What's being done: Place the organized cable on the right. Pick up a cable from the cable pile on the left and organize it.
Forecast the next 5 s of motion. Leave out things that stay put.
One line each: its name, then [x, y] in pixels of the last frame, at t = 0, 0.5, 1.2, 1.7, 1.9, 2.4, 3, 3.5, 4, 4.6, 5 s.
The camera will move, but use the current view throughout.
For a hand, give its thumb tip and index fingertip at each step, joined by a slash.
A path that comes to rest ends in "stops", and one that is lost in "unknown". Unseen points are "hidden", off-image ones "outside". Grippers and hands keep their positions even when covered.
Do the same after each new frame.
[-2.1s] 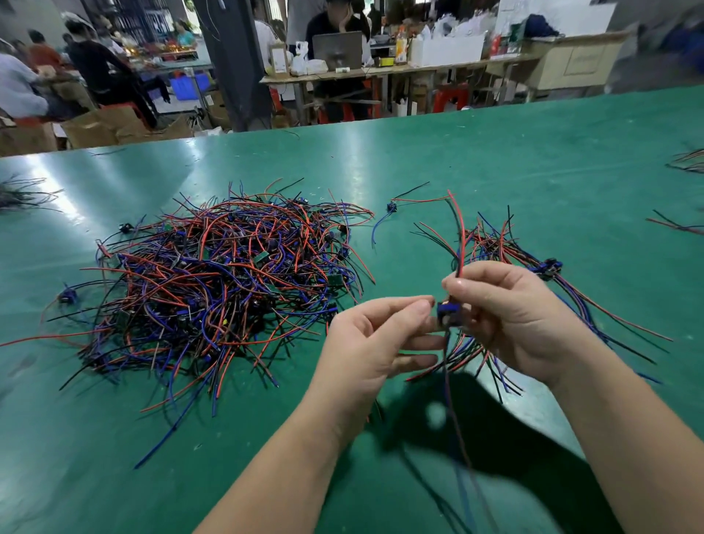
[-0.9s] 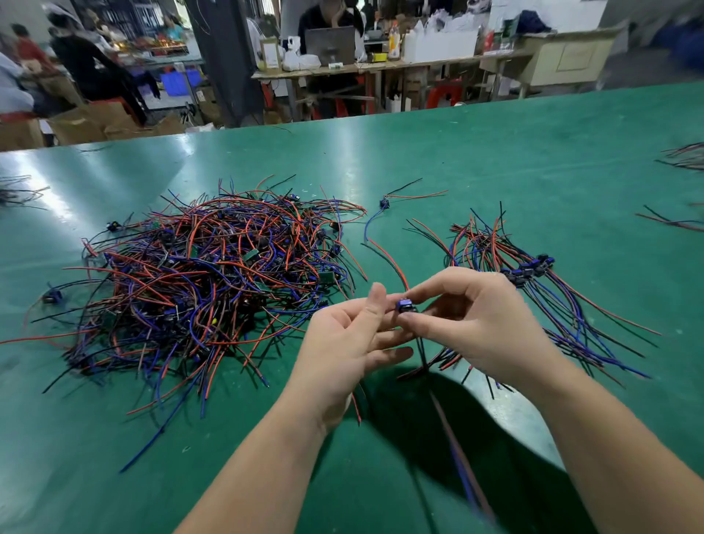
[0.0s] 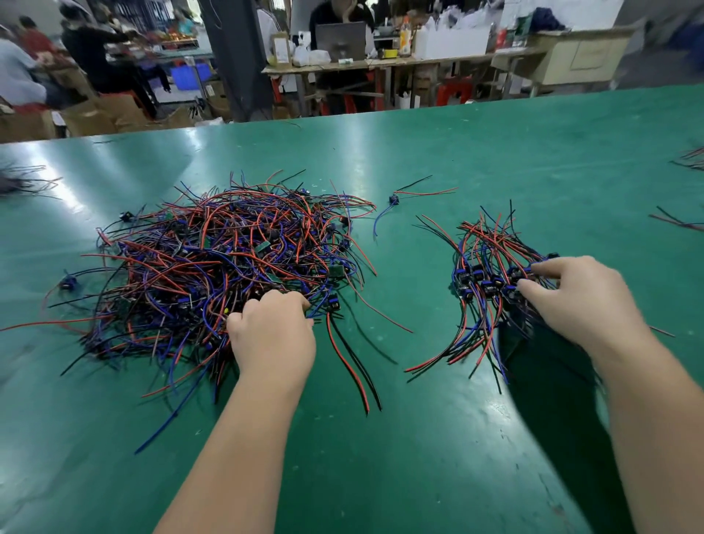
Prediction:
red, black and blue cable with small module: hidden [306, 260] [418, 274] [450, 263] [496, 266] [414, 326] [381, 301] [376, 294] [370, 288] [415, 335] [419, 351]
short loose red-brown wire: hidden hidden hidden hidden hidden hidden hidden [512, 266] [398, 232] [404, 214] [404, 214]
left hand: [307, 307]/[305, 295] [368, 282]/[384, 271] [404, 318]/[394, 297] [366, 287]/[387, 263] [310, 250]/[378, 259] [426, 307]/[430, 328] [388, 277]/[403, 296] [375, 269]/[398, 290] [369, 264]/[379, 279] [427, 315]/[434, 340] [447, 333]/[435, 352]
right hand: [522, 279]/[525, 275] [408, 323]/[396, 264] [470, 257]/[463, 243] [495, 239]/[496, 222] [511, 230]/[504, 214] [404, 307]/[399, 291] [470, 307]/[468, 280] [519, 267]/[507, 260] [450, 205]/[437, 179] [416, 311]/[400, 317] [410, 313]/[410, 320]

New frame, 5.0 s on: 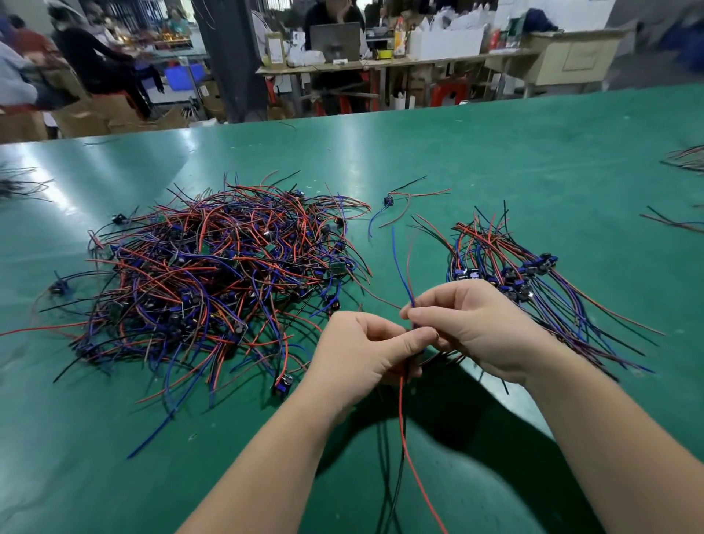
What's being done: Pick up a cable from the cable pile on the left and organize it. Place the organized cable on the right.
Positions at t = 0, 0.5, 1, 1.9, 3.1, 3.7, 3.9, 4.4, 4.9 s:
red, black and blue cable with small module: [412, 352] [433, 391] [376, 305] [424, 347] [542, 268] [537, 282] [532, 285] [528, 286] hidden
red, black and blue cable with small module: hidden hidden hidden hidden hidden hidden hidden [371, 318] [417, 289]
left hand: [440, 334]/[428, 354] [463, 373]/[466, 373] [408, 307]/[393, 291] [438, 333]/[434, 333] [368, 290]/[386, 299] [349, 326]/[344, 304] [335, 324]/[349, 310] [372, 291]/[372, 250] [381, 313]/[379, 258]
right hand: [404, 315]/[403, 322] [466, 254]/[462, 246] [460, 258]/[443, 273] [430, 279]/[433, 281] [529, 275]/[538, 268] [530, 284]/[538, 284] [520, 295]/[535, 280] [404, 315]/[395, 296] [422, 276]/[411, 272]

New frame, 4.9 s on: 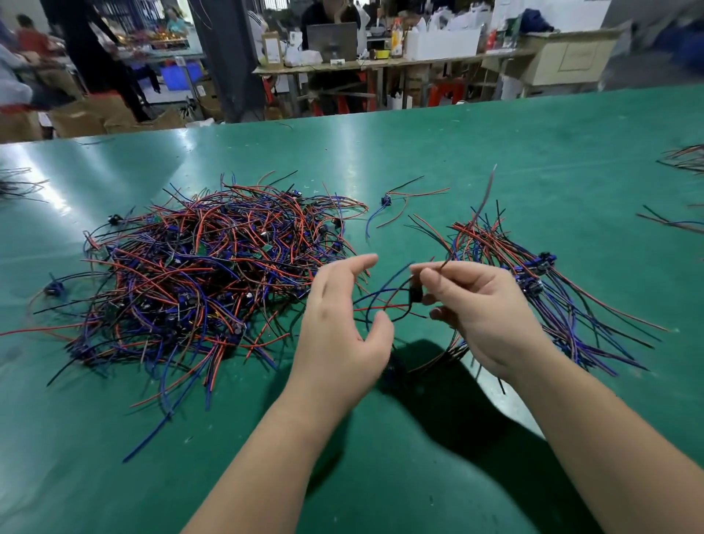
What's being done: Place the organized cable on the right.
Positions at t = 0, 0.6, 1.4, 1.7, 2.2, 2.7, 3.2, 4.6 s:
red, black and blue cable with small module: [416, 290] [451, 257] [462, 252] [444, 269] [407, 330] [417, 321] [420, 296] [428, 335]
left hand: [380, 314]/[378, 259] [404, 299]/[390, 277] [428, 304]/[413, 282] [428, 322]/[425, 315] [361, 281]/[372, 270] [372, 295]/[367, 236] [420, 298]/[425, 308] [434, 343]/[430, 343]
right hand: [420, 277]/[410, 272] [476, 239]/[461, 228] [483, 233]/[469, 222] [458, 248]/[441, 234] [428, 286]/[404, 284] [413, 307]/[403, 304] [430, 276]/[410, 279] [493, 231]/[496, 242]

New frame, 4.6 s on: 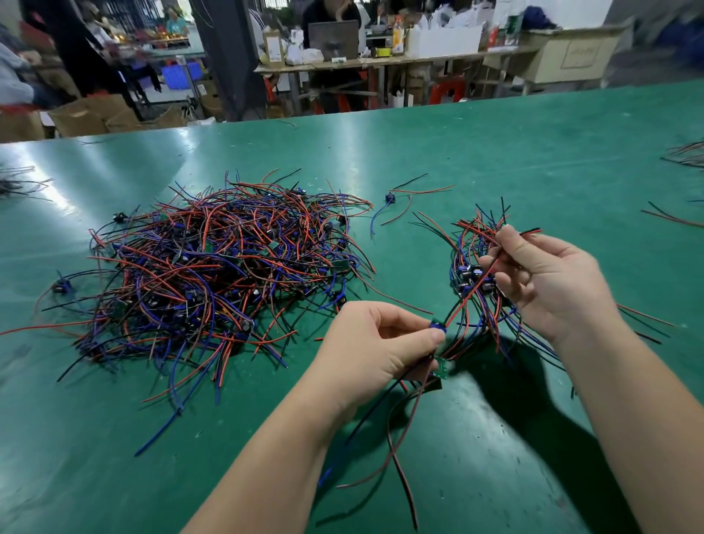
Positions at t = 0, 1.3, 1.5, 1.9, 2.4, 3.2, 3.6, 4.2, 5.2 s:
red, black and blue cable with small module: [437, 330] [408, 325] [371, 271] [407, 283] [463, 279] [414, 308] [401, 306] [415, 335] [409, 293]
left hand: [443, 338]/[439, 338] [406, 320]/[414, 322] [366, 269]/[383, 274] [410, 290]/[398, 286] [397, 334]/[442, 316] [447, 323]/[394, 319] [416, 310]/[405, 300] [433, 325]/[432, 336] [392, 275]/[419, 292]
right hand: [500, 226]/[504, 238] [516, 222]/[483, 246] [470, 262]/[456, 270] [430, 284]/[416, 267] [468, 248]/[459, 245] [423, 290]/[418, 258] [422, 280]/[421, 279] [453, 252]/[454, 248] [406, 296]/[406, 284]

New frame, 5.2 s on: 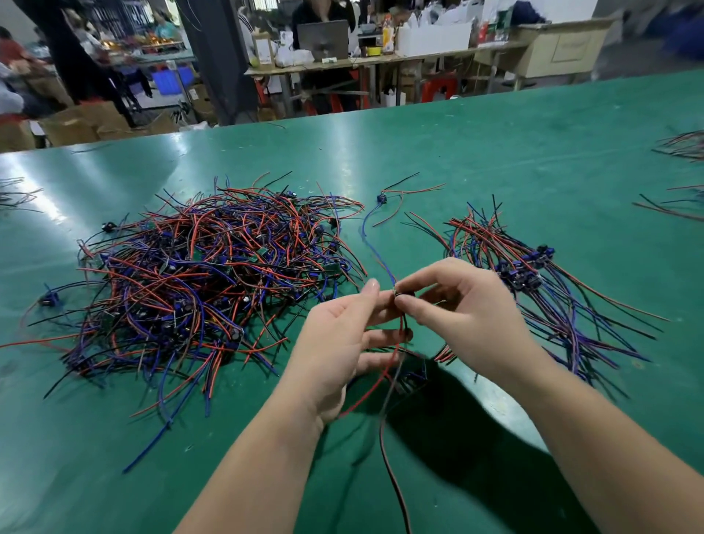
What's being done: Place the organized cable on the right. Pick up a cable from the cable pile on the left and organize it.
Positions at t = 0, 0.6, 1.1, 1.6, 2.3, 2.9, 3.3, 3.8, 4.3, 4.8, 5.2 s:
red, black and blue cable with small module: [398, 297] [545, 270] [530, 266] hidden hidden hidden hidden hidden hidden hidden hidden
red, black and blue cable with small module: [416, 377] [416, 377] [421, 353] [400, 287] [398, 317] [422, 327] [407, 320] [397, 327] [430, 345] [432, 366] [432, 370]
left hand: [380, 280]/[409, 296] [392, 319]/[402, 318] [435, 361]/[415, 341] [408, 299]/[408, 302] [404, 321]/[406, 322] [404, 326]/[407, 335] [433, 336]/[413, 321] [435, 331]/[420, 332] [454, 346]/[430, 360] [465, 372]/[434, 383] [460, 376]/[470, 355]
right hand: [396, 300]/[395, 289] [550, 271]/[544, 264] [511, 263]/[501, 251] [393, 311]/[391, 310] [406, 310]/[396, 306] [409, 306]/[407, 293] [431, 285]/[424, 277] [406, 324]/[391, 319] [469, 246]/[475, 250] [491, 223]/[482, 223] [488, 217]/[473, 237]

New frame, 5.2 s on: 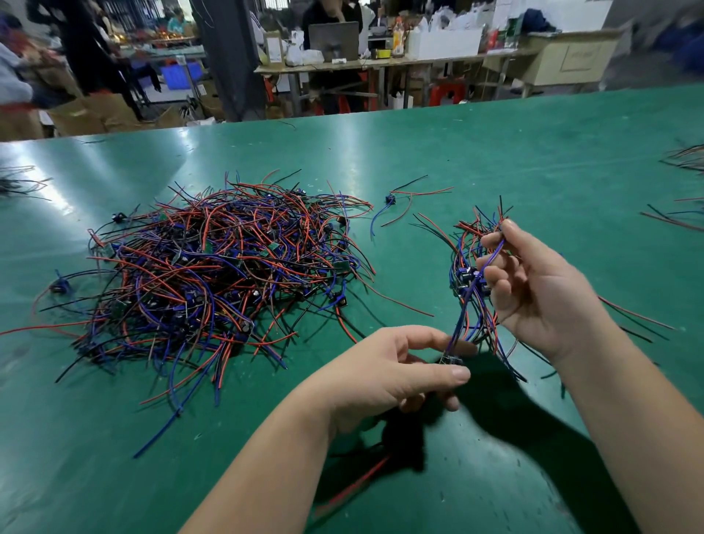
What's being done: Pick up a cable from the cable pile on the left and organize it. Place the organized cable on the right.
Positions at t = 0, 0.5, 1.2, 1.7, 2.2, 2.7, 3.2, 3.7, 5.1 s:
red, black and blue cable with small module: [451, 362] [375, 294] [422, 264] [429, 304] [425, 314] [454, 355] [401, 298] [480, 248] hidden
left hand: [471, 373]/[480, 354] [381, 279]/[393, 275] [427, 300]/[420, 262] [450, 313]/[441, 323] [435, 314]/[431, 316] [470, 367]/[467, 371] [414, 297]/[408, 300] [420, 287]/[459, 311] [394, 300]/[413, 266]
right hand: [501, 219]/[487, 238] [482, 246]/[456, 253] [438, 261]/[421, 268] [432, 286]/[421, 295] [430, 287]/[418, 299] [503, 232]/[509, 254] [516, 240]/[527, 209] [474, 252]/[481, 241] [423, 326]/[413, 266]

